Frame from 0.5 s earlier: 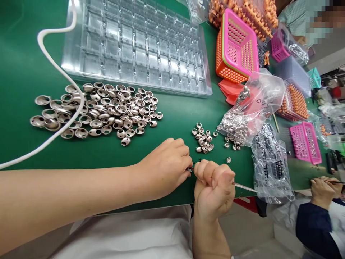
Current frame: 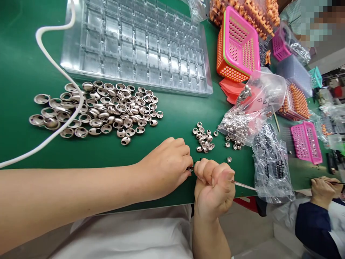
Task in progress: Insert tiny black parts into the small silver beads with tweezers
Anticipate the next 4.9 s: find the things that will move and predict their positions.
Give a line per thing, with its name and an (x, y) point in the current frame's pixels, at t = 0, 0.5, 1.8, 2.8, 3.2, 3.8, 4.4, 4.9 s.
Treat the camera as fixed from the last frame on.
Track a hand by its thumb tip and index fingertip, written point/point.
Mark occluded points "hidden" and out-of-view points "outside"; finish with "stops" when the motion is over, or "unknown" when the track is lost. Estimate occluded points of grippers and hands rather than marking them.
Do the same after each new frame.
metal tweezers: (226, 180) (226, 179) (227, 177) (225, 180) (223, 181) (248, 187) (228, 195) (228, 193)
small silver bead: (191, 169) (191, 169) (190, 169) (190, 169) (190, 171) (194, 170) (205, 185) (204, 183)
left hand: (189, 169)/(187, 171) (190, 168)/(187, 171) (189, 169)/(187, 171) (189, 168)/(186, 171) (190, 167)/(186, 173) (192, 172)/(194, 170) (203, 187)/(209, 186) (203, 187)/(212, 186)
right hand: (229, 169)/(215, 187) (226, 168)/(213, 186) (228, 166)/(215, 185) (222, 167)/(210, 187) (220, 166)/(209, 185) (267, 180)/(241, 195) (208, 184)/(203, 181) (208, 184)/(203, 181)

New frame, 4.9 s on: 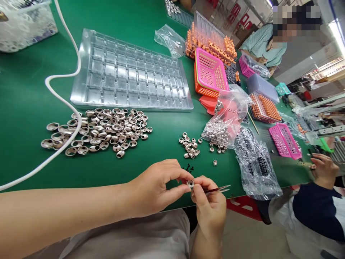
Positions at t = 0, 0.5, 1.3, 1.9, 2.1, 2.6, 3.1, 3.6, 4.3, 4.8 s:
metal tweezers: (212, 191) (212, 190) (205, 195) (198, 224) (198, 225) (200, 233) (201, 236) (202, 237) (200, 235) (209, 234)
small silver bead: (191, 183) (190, 183) (190, 183) (190, 192) (191, 193) (191, 200) (191, 202) (191, 202) (190, 199) (191, 196)
left hand: (188, 186)/(195, 184) (188, 185)/(195, 183) (188, 185)/(193, 184) (190, 195)/(194, 196) (189, 195)/(194, 197) (187, 200)/(192, 205) (186, 200)/(193, 207) (187, 203)/(194, 209) (186, 200)/(192, 205) (193, 200)/(194, 199)
right hand: (195, 185)/(191, 184) (194, 184)/(191, 183) (193, 189)/(194, 185) (194, 201)/(188, 196) (198, 205)/(188, 197) (197, 216)/(186, 207) (197, 217)/(188, 210) (197, 218)/(188, 211) (194, 211)/(186, 210) (197, 201)/(197, 199)

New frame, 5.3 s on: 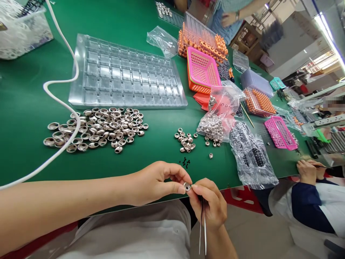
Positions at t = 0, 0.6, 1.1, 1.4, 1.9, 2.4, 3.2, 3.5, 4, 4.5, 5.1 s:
metal tweezers: (203, 218) (203, 217) (202, 217) (201, 216) (211, 195) (209, 186) (212, 174) (212, 176) (210, 176) (205, 173) (200, 169)
small silver bead: (187, 186) (187, 186) (187, 187) (187, 187) (188, 182) (186, 175) hidden hidden (175, 172) stops
left hand: (188, 190)/(189, 190) (187, 190)/(188, 189) (187, 193)/(186, 191) (188, 191)/(187, 189) (189, 185)/(186, 184) (189, 176)/(182, 180) (169, 170)/(167, 177) (171, 176)/(168, 179) (172, 174)/(173, 171) (175, 172)/(175, 171) (175, 171)/(175, 172)
right hand: (193, 190)/(193, 189) (192, 191)/(192, 187) (192, 191)/(192, 186) (192, 192)/(189, 188) (191, 185)/(191, 189) (188, 179)/(188, 181) (215, 173)/(203, 172) (220, 176)/(206, 176) (217, 173)/(202, 181) (212, 167)/(196, 173) (206, 161)/(190, 174)

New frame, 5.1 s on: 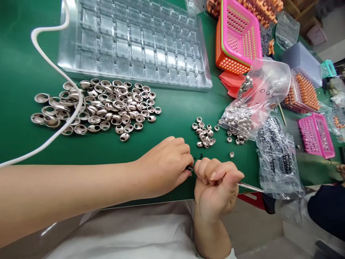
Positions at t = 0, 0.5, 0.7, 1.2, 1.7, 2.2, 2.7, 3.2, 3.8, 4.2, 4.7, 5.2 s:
metal tweezers: (229, 181) (227, 179) (226, 181) (232, 186) (244, 191) (243, 194) (240, 186) (235, 190) (228, 181) (227, 182) (241, 192) (239, 187)
right hand: (240, 173)/(214, 183) (235, 169)/(211, 183) (234, 169)/(212, 187) (252, 179)/(221, 192) (254, 184)/(232, 196) (255, 187)/(231, 194) (251, 181)/(227, 181) (252, 186)/(225, 190) (238, 176)/(215, 180) (237, 175)/(214, 181) (256, 188)/(228, 191) (251, 185)/(227, 188)

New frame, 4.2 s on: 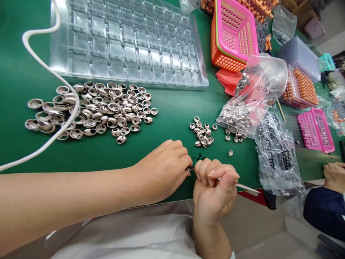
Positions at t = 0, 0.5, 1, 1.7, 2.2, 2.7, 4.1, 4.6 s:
metal tweezers: (225, 181) (239, 190) (237, 186) (236, 184) (227, 182) (226, 181) (227, 185) (225, 182)
right hand: (235, 174)/(212, 181) (254, 186)/(226, 190) (250, 182)/(226, 187) (250, 182)/(227, 185) (250, 175)/(221, 191) (244, 171)/(217, 189) (241, 175)/(217, 193) (236, 171)/(214, 190)

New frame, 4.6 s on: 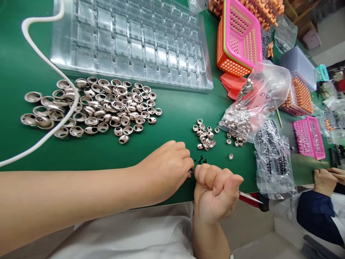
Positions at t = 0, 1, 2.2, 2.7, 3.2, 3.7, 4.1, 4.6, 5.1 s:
metal tweezers: (227, 187) (227, 185) (228, 185) (225, 184) (250, 194) (249, 196) (233, 186) (230, 186) (229, 189)
left hand: (189, 171)/(186, 173) (189, 169)/(185, 176) (189, 170)/(186, 176) (188, 170)/(185, 178) (190, 173)/(190, 172) (190, 173)/(193, 172) (189, 172)/(190, 173) (191, 171)/(188, 175) (191, 171)/(187, 176)
right hand: (239, 176)/(216, 194) (230, 171)/(214, 192) (233, 172)/(214, 191) (226, 167)/(212, 189) (273, 187)/(242, 202) (263, 185)/(239, 201) (251, 178)/(224, 195) (243, 175)/(219, 193) (238, 176)/(216, 196)

